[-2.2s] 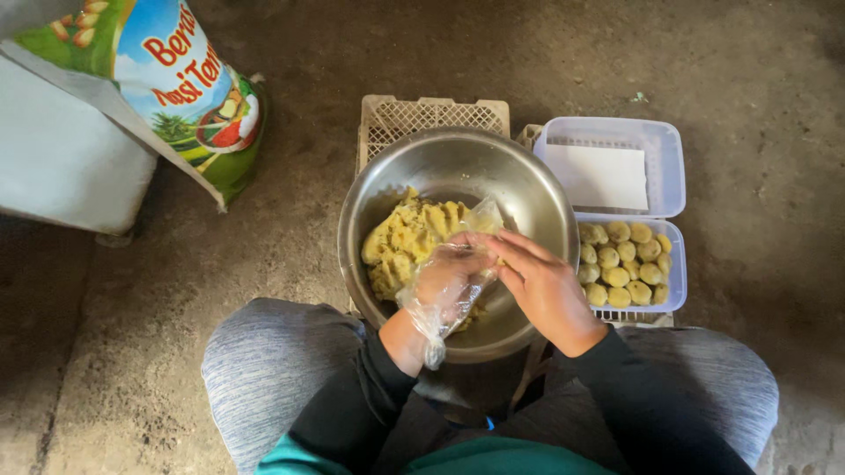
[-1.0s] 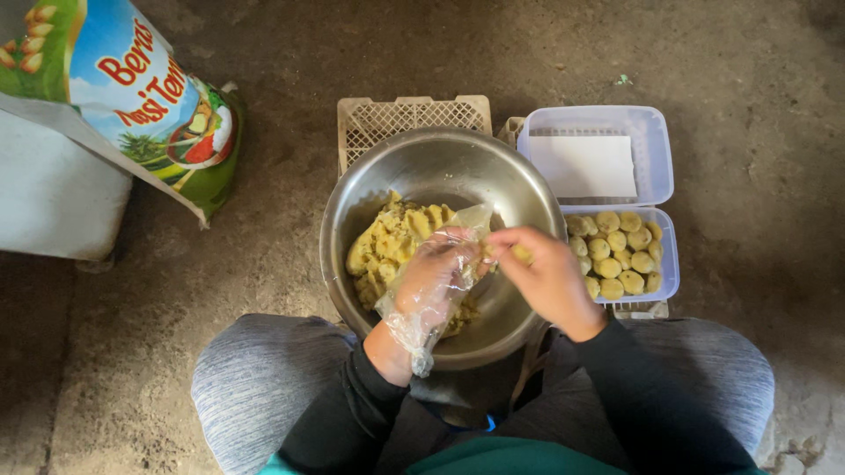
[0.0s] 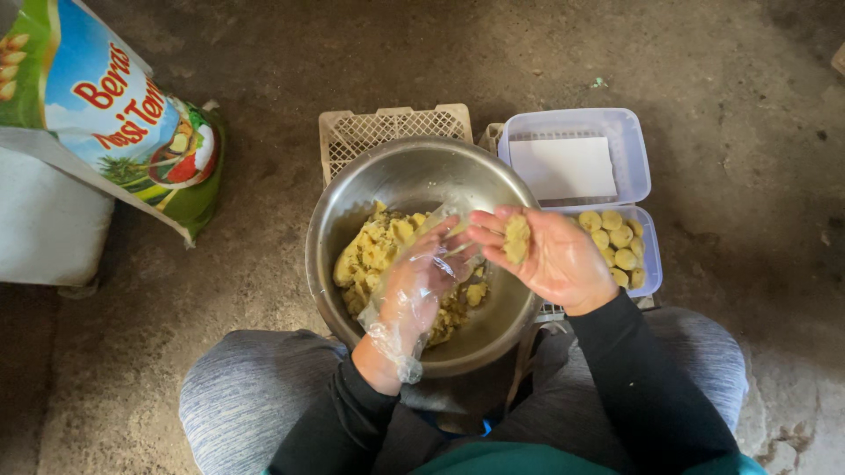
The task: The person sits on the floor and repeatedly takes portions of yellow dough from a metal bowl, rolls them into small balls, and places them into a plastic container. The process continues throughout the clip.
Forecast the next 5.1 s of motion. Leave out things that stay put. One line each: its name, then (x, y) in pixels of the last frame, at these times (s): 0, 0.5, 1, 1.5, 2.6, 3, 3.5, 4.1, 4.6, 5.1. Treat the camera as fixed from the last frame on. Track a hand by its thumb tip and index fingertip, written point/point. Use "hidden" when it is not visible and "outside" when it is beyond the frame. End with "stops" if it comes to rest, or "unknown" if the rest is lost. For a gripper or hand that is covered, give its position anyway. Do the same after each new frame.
small yellow dough ball: (516, 237) hidden hidden hidden (432, 298) (582, 221) hidden hidden hidden hidden
left hand: (427, 241)/(452, 220) (435, 236)/(478, 229) (403, 277)/(419, 219) (406, 289)/(399, 229) (373, 237)/(406, 215) (382, 231)/(412, 211) (436, 237)/(440, 229) (424, 232)/(427, 226) (460, 263)/(465, 246) (461, 258)/(461, 247)
right hand: (538, 210)/(508, 217) (477, 266)/(460, 259) (405, 334)/(376, 266) (409, 309)/(398, 240) (435, 310)/(430, 282) (585, 211)/(585, 209) (492, 244)/(493, 245) (445, 322)/(449, 322) (483, 274)/(479, 266) (462, 275)/(462, 244)

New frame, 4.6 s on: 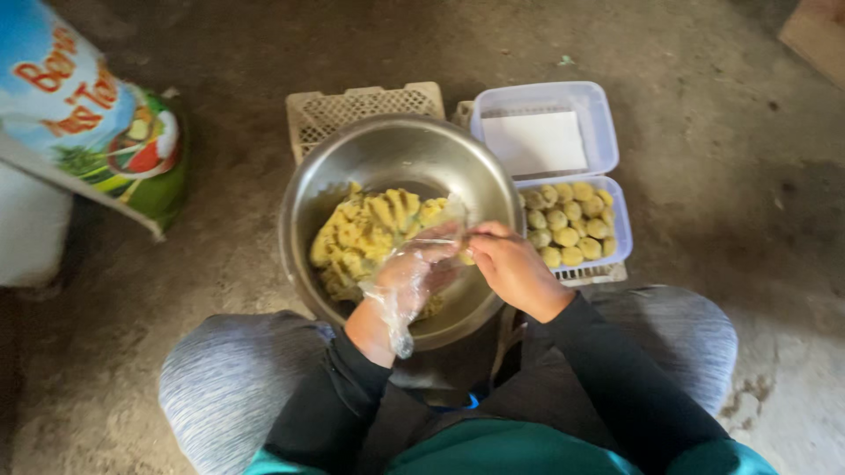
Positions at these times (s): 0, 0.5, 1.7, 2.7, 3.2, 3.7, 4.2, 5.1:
small yellow dough ball: (467, 256) (460, 242) (491, 230) (531, 225) hidden hidden hidden (434, 269)
left hand: (447, 246)/(451, 231) (449, 240)/(449, 230) (436, 241)/(446, 225) (390, 221)/(432, 203) (385, 272)/(376, 216) (420, 238)/(449, 213) (412, 281)/(405, 226) (365, 230)/(394, 214)
right hand: (471, 255)/(467, 248) (452, 255)/(451, 225) (509, 199)/(485, 209) (535, 176)/(514, 204) (390, 289)/(386, 235) (410, 266)/(412, 204) (418, 305)/(399, 258) (441, 278)/(435, 256)

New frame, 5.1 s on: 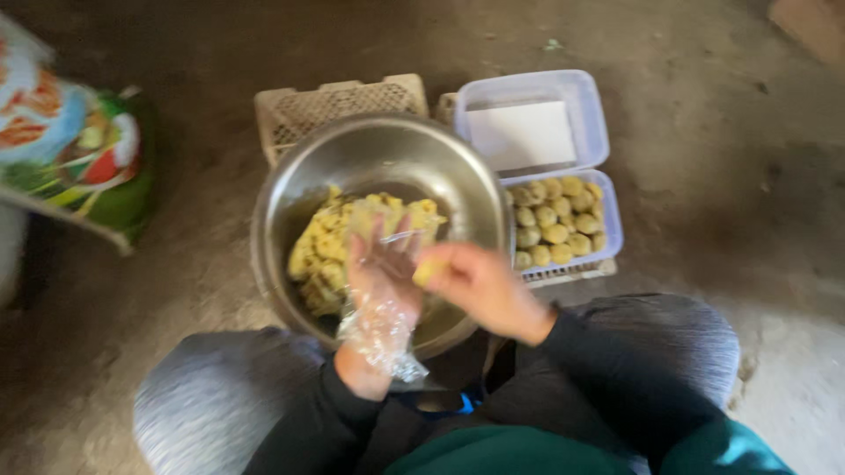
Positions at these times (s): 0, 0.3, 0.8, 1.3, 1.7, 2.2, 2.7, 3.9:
small yellow dough ball: (428, 272) (602, 180) hidden hidden hidden hidden hidden hidden
left hand: (354, 232)/(385, 212) (358, 225)/(385, 208) (381, 225)/(400, 211) (403, 223)/(403, 208) (420, 240)/(419, 230) (431, 256)/(433, 228) (431, 250)/(433, 235) (452, 251)/(463, 239)
right hand: (436, 282)/(429, 258) (604, 172)/(605, 162) (582, 163)/(588, 159) (445, 279)/(443, 277) (457, 289)/(453, 283) (444, 270)/(437, 226) (497, 219)/(468, 213) (463, 237)/(452, 240)

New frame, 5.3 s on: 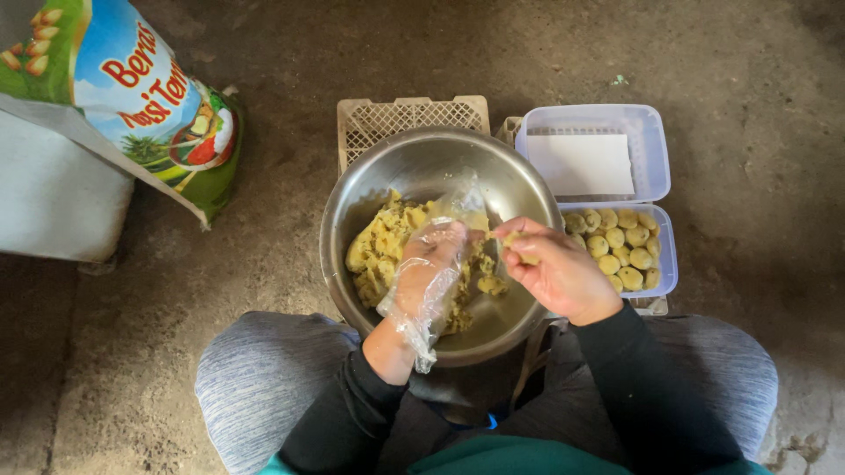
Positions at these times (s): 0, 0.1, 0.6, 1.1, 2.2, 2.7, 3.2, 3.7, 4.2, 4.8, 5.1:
small yellow dough ball: (520, 247) (526, 244) (526, 253) hidden hidden (476, 282) (462, 282) (639, 234) hidden hidden hidden
left hand: (461, 232)/(470, 234) (459, 231)/(465, 219) (449, 242)/(440, 211) (448, 233)/(478, 217) (461, 286)/(486, 247) (434, 219)/(485, 198) (406, 232)/(432, 213) (405, 225)/(427, 211) (446, 231)/(455, 229) (489, 256)/(490, 247) (479, 260)/(480, 252)
right hand: (516, 243)/(504, 232) (529, 236)/(517, 230) (558, 211)/(531, 240) (472, 283)/(472, 276) (453, 296)/(439, 249) (500, 259)/(476, 225) (475, 291)/(469, 265) (634, 225)/(636, 225) (480, 277)/(484, 267) (491, 269)/(489, 238) (487, 265)/(481, 240)

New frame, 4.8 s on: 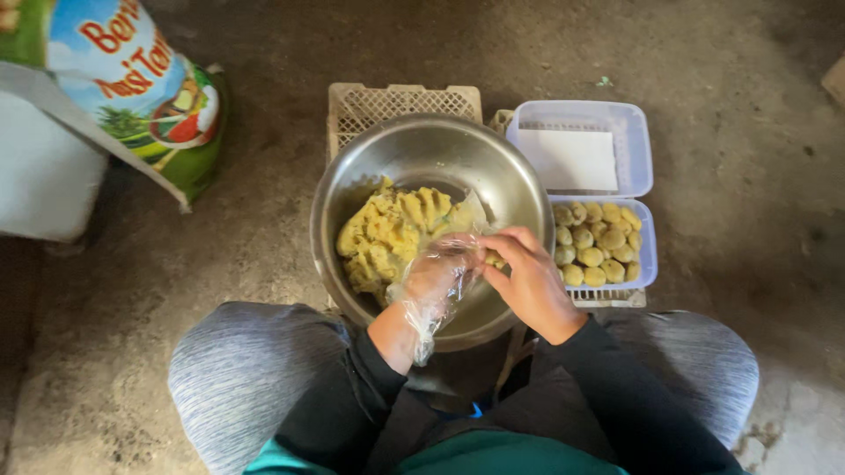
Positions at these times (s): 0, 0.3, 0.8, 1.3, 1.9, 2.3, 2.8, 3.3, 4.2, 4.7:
small yellow dough ball: (494, 259) (488, 259) (531, 239) (549, 242) (559, 226) (547, 245) hidden hidden hidden (448, 288)
left hand: (482, 257)/(483, 248) (472, 260)/(474, 252) (462, 248)/(472, 243) (465, 246)/(474, 224) (450, 239)/(467, 224) (439, 227)/(463, 215) (437, 235)/(481, 225) (414, 295)/(407, 239) (421, 305)/(430, 249) (405, 223)/(446, 200)
right hand: (486, 270)/(485, 239) (482, 266)/(478, 241) (541, 216)/(514, 222) (577, 197)/(549, 236) (574, 188)/(549, 200) (575, 192)/(549, 219) (479, 272)/(464, 243) (437, 296)/(418, 251) (436, 314)/(422, 264) (451, 301)/(451, 273)

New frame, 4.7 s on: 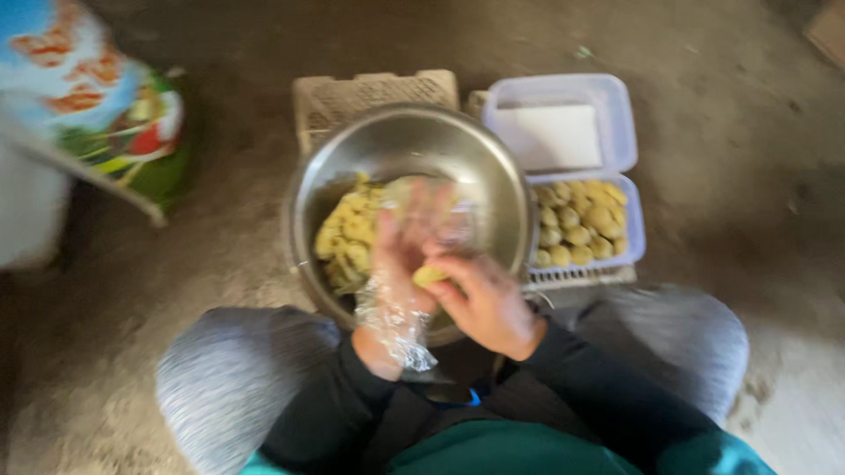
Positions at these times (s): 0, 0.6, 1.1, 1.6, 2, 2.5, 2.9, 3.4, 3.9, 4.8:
small yellow dough ball: (429, 276) (596, 224) hidden hidden hidden hidden hidden hidden hidden hidden
small yellow dough ball: hidden hidden hidden hidden hidden (472, 245) (473, 231) (498, 232) (523, 232) (526, 222)
left hand: (382, 214)/(424, 186) (381, 211)/(410, 197) (379, 211)/(403, 195) (408, 217)/(420, 210) (433, 224)/(431, 214) (455, 235)/(453, 225) (455, 231)/(455, 230) (449, 231)/(457, 226) (448, 237)/(460, 227) (407, 223)/(450, 216)
right hand: (434, 288)/(431, 261) (592, 223)/(594, 216) (569, 211)/(574, 203) (453, 268)/(439, 259) (477, 281)/(478, 279) (460, 261)/(461, 217) (477, 236)/(469, 214) (505, 216)/(501, 238) (520, 208)/(514, 212) (536, 192)/(515, 207)

